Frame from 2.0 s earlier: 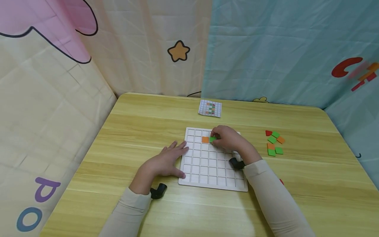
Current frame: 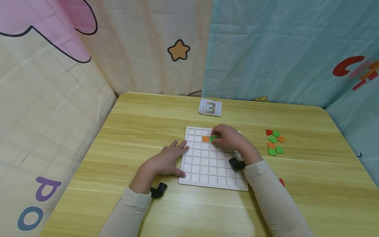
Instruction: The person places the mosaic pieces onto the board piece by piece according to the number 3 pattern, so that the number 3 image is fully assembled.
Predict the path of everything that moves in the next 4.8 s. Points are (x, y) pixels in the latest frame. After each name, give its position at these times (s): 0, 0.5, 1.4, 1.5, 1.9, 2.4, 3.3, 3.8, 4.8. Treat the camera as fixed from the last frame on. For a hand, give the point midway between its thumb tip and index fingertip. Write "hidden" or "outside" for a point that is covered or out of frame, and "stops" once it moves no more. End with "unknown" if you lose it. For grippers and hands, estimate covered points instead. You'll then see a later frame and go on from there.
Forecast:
right hand: (211, 139) (218, 139) (239, 137) (242, 137) (252, 139) (264, 149) (275, 169) (276, 178) (277, 185)

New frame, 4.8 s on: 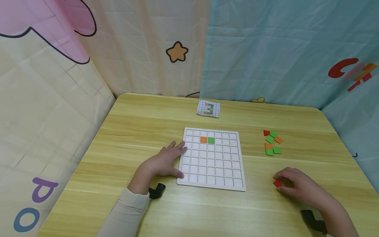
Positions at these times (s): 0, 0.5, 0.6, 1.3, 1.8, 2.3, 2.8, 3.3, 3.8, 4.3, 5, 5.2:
red quarter-circle mosaic tile: (278, 183) (278, 182) (278, 182) (278, 181) (277, 178) (275, 173) (271, 168) (266, 164) (259, 160) (252, 156) (245, 154) (244, 152)
right hand: (275, 185) (275, 184) (275, 185) (275, 184) (275, 180) (274, 175) (270, 170) (265, 165) (257, 161) (251, 159) (244, 156) (241, 155)

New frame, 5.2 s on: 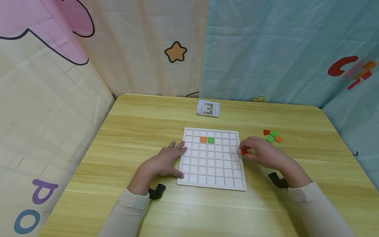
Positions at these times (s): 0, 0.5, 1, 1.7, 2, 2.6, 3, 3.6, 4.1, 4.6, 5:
red quarter-circle mosaic tile: (244, 152) (238, 145) (235, 140) (226, 139) (223, 140) (218, 140) stops
right hand: (241, 154) (235, 148) (232, 143) (222, 141) (219, 141) (215, 143) stops

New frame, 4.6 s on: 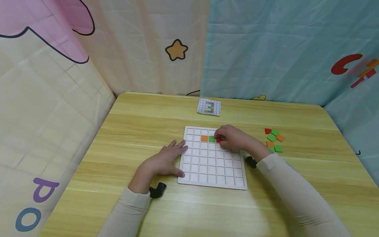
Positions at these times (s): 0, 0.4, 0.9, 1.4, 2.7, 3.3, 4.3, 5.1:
right hand: (216, 142) (216, 141) (226, 132) (240, 130) (269, 140) (278, 144) (278, 150) (276, 150)

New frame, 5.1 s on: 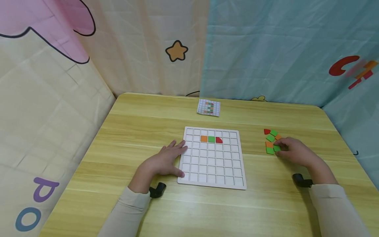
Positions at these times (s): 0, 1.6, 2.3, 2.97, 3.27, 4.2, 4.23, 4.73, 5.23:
green square mosaic tile: (277, 149) (277, 148) (277, 145) (268, 142) (262, 140) (250, 139) (250, 139) (244, 140) (238, 140)
right hand: (275, 150) (274, 149) (275, 146) (265, 142) (259, 141) (247, 141) (247, 141) (241, 143) (234, 143)

